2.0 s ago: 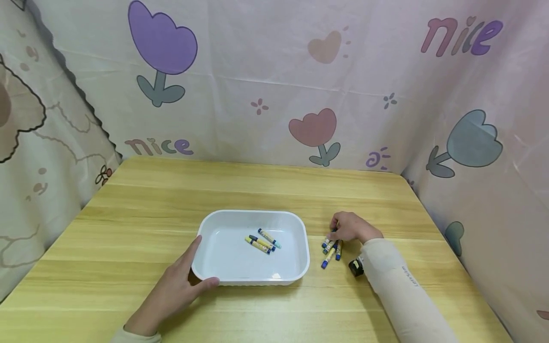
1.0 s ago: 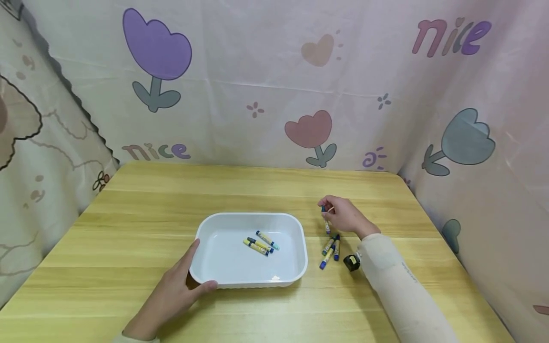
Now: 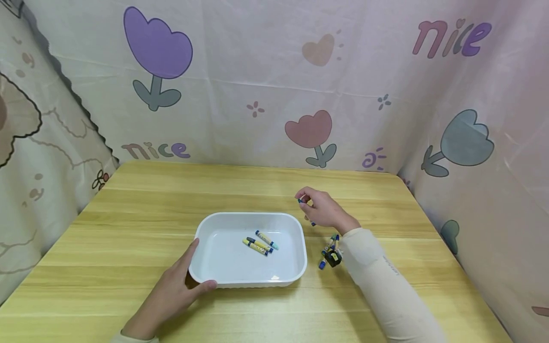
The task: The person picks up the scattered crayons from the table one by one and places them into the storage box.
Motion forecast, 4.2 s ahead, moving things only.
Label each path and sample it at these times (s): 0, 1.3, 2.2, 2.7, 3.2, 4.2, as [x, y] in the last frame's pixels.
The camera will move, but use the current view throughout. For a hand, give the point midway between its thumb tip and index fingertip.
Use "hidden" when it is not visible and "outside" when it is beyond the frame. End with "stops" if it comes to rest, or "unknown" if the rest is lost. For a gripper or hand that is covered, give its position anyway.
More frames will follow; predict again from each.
yellow-wrapped crayon with teal tip: [308, 212] [282, 215] [266, 221] [261, 229] [260, 241] [257, 253]
right hand: [292, 203] [265, 212] [249, 218] [244, 228] [243, 240] [259, 223]

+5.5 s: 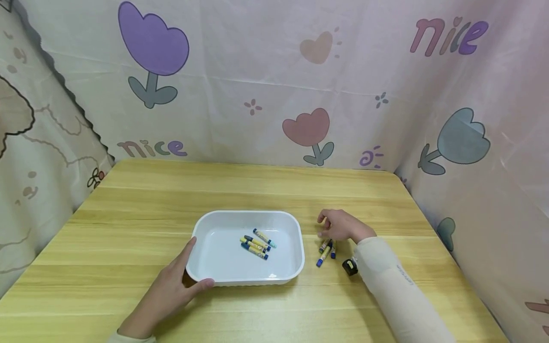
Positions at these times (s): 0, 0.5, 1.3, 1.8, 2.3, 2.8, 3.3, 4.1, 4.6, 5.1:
yellow-wrapped crayon with green tip: [324, 245] [324, 244] [323, 241] [322, 230] [317, 221] [312, 215] [302, 214] [283, 217] [273, 222] [262, 233]
right hand: [313, 231] [317, 239] [317, 243] [315, 233] [310, 222] [300, 214] [290, 211] [269, 214] [258, 218] [247, 231]

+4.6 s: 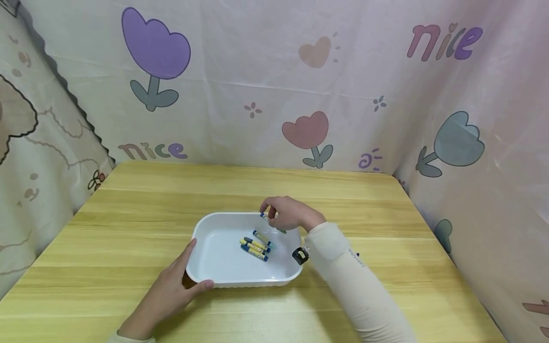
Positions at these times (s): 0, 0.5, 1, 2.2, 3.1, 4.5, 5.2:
yellow-wrapped crayon with green tip: [273, 223] [262, 234] [255, 243] [244, 275] stops
yellow-wrapped crayon with blue tip: [322, 259] [322, 259] [322, 259] [322, 259] [323, 255] [315, 224] [291, 219]
right hand: [258, 220] [247, 233] [240, 242] [280, 215] [318, 248] [302, 218] [274, 214]

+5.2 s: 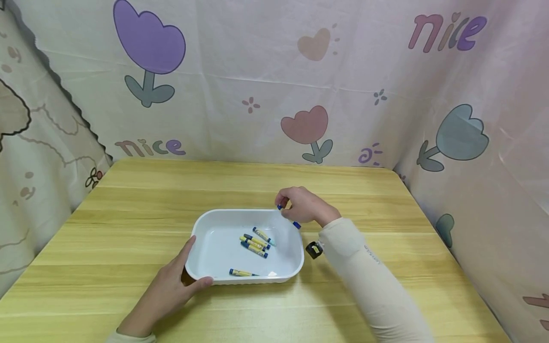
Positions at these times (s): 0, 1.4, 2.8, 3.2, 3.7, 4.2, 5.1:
yellow-wrapped crayon with blue tip: [289, 216] [258, 244] [246, 269] stops
yellow-wrapped crayon with dark blue tip: [351, 261] [351, 261] [351, 261] [351, 261] [351, 260] [349, 259] [337, 229]
right hand: [273, 211] [239, 241] [317, 224] [335, 238] [352, 254] [345, 254] [327, 222]

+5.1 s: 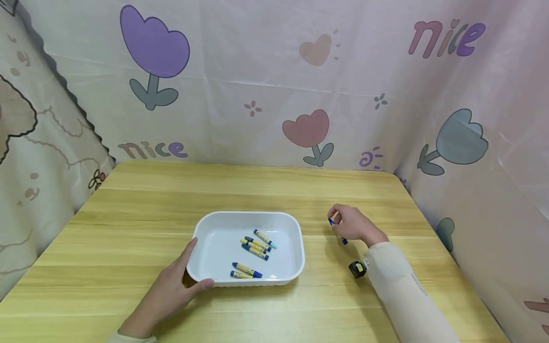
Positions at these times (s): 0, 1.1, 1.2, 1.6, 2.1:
yellow-wrapped crayon with dark blue tip: [338, 231] [292, 219] [289, 221] [274, 226] [257, 234]
right hand: [328, 225] [278, 214] [274, 215] [258, 222] [240, 233]

